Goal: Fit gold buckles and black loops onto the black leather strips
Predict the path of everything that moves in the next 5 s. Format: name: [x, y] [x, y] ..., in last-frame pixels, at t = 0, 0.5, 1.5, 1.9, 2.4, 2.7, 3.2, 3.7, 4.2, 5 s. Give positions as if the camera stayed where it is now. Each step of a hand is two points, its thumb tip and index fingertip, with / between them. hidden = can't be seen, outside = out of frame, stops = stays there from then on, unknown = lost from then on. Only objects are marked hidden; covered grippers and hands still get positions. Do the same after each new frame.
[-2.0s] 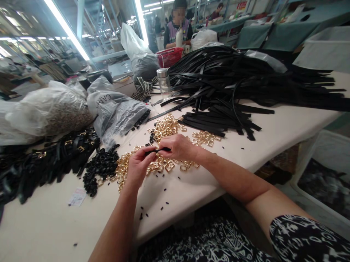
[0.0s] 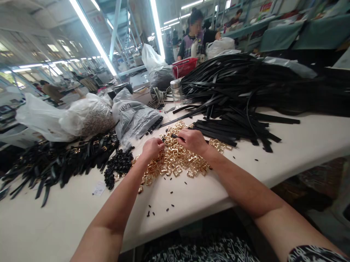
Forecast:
short black leather strip: [177, 137] [170, 148] [168, 153] [168, 154] [181, 123] [302, 121] outside [335, 214] outside [342, 235]
small black loop: hidden [156, 151] [165, 153] hidden hidden hidden hidden hidden hidden hidden
left hand: [164, 145]/[163, 145] [156, 151]/[152, 150] [165, 155]/[161, 153] [164, 153]/[164, 154] [178, 163]/[179, 157] [230, 167]/[232, 157] [227, 153]/[228, 146] [187, 154]/[190, 152] [175, 156]/[173, 145] [161, 153]/[161, 150]
right hand: [178, 137]/[180, 140] [169, 148]/[172, 150] [165, 158]/[161, 144] [167, 155]/[166, 154] [188, 126]/[186, 125] [304, 126]/[289, 126] outside/[348, 213] [333, 215]/[330, 213] [342, 222]/[342, 219] [335, 230]/[333, 227]

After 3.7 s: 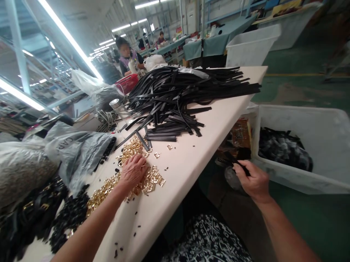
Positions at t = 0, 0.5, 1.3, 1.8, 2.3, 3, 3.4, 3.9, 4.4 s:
short black leather strip: [236, 163] [247, 165] [247, 173] [248, 173] [233, 156] [109, 166] [112, 176] [114, 173] [109, 179]
gold buckle: [157, 155] [157, 155] [157, 155] [168, 144] hidden hidden [115, 184] [113, 178] [104, 181]
left hand: [144, 166]/[147, 162] [131, 174]/[127, 164] [119, 177]/[120, 174] [171, 148]/[170, 146] [167, 156]/[164, 155] [94, 182]/[94, 182] [112, 183]/[114, 181] [113, 182]/[111, 179] [99, 183]/[99, 180]
right hand: [235, 164]/[235, 163] [242, 165]/[243, 164] [243, 172]/[243, 170] [243, 173]/[243, 171] [227, 158]/[228, 152] [110, 168]/[115, 168] [111, 184]/[113, 181] [113, 180]/[117, 178] [116, 180]/[118, 183]

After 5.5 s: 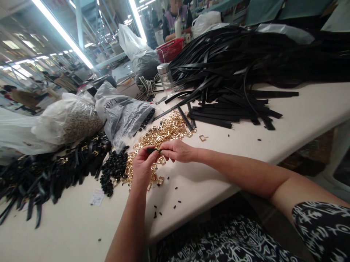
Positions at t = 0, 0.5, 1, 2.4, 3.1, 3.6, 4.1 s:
short black leather strip: [155, 150] [155, 150] [160, 152] [156, 150] [165, 155] [158, 139] [157, 119]
gold buckle: [158, 149] [158, 151] [159, 152] [160, 150] [165, 156] [158, 150] [164, 141]
left hand: [156, 152]/[153, 148] [159, 151]/[154, 150] [157, 151]/[155, 152] [156, 152]/[158, 147] [165, 157]/[164, 156] [159, 152]/[156, 151] [152, 152]/[151, 150]
right hand: [162, 154]/[162, 158] [160, 156]/[166, 158] [163, 154]/[167, 158] [161, 150]/[169, 152] [164, 142]/[166, 144] [158, 155]/[154, 151] [161, 141]/[160, 142]

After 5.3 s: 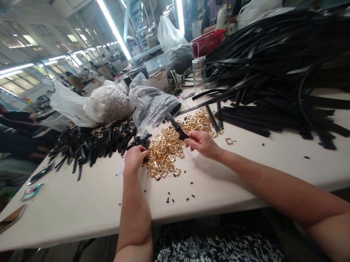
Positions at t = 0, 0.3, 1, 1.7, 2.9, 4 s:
short black leather strip: [177, 127] [177, 129] [177, 133] [175, 133] [170, 139] [169, 134]
gold buckle: [185, 140] [185, 142] [184, 143] [185, 147] [187, 143] [187, 142]
small black loop: hidden [149, 140] [175, 139] [182, 144] [176, 141] [183, 141]
left hand: [148, 153]/[147, 155] [150, 140]/[148, 142] [176, 142]/[173, 140] [181, 147]/[179, 142] [173, 138]/[171, 139] [179, 141]/[179, 141]
right hand: [185, 140]/[187, 143] [185, 143]/[187, 145] [183, 145]/[187, 149] [183, 148]/[182, 150] [186, 145]/[188, 147] [183, 142]/[187, 149]

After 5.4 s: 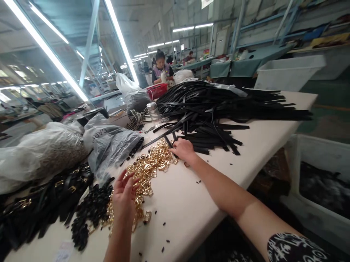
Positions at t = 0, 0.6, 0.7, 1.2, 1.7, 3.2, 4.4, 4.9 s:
short black leather strip: [169, 143] [146, 166] [143, 172] [149, 176] [151, 177] [151, 181] [151, 175] [149, 178]
left hand: [130, 178]/[124, 171] [130, 176]/[128, 171] [127, 176]/[126, 173] [139, 178]/[137, 176] [143, 180]/[139, 175] [140, 179]/[143, 186] [141, 181]/[140, 178] [141, 181]/[139, 179]
right hand: [170, 147]/[174, 147] [159, 161]/[163, 166] [157, 165]/[162, 171] [149, 179]/[146, 174] [149, 179]/[149, 178] [148, 182]/[152, 182] [148, 177]/[150, 177] [147, 180]/[150, 180]

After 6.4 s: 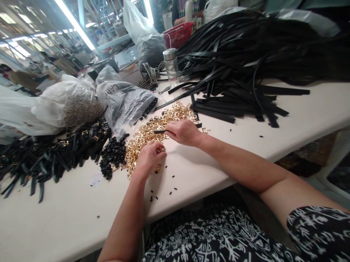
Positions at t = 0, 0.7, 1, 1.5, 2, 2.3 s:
short black leather strip: [171, 130] [171, 135] [171, 134] [161, 137] [160, 139] [157, 140]
gold buckle: hidden [161, 150] [156, 146] [163, 143] [156, 139] [151, 139]
left hand: [164, 153]/[165, 150] [163, 151]/[160, 151] [159, 147]/[157, 146] [165, 145]/[158, 146] [156, 141]/[153, 138] [150, 139]/[148, 137]
right hand: [165, 132]/[168, 133] [166, 136]/[167, 137] [166, 135]/[168, 136] [163, 141]/[163, 143] stops

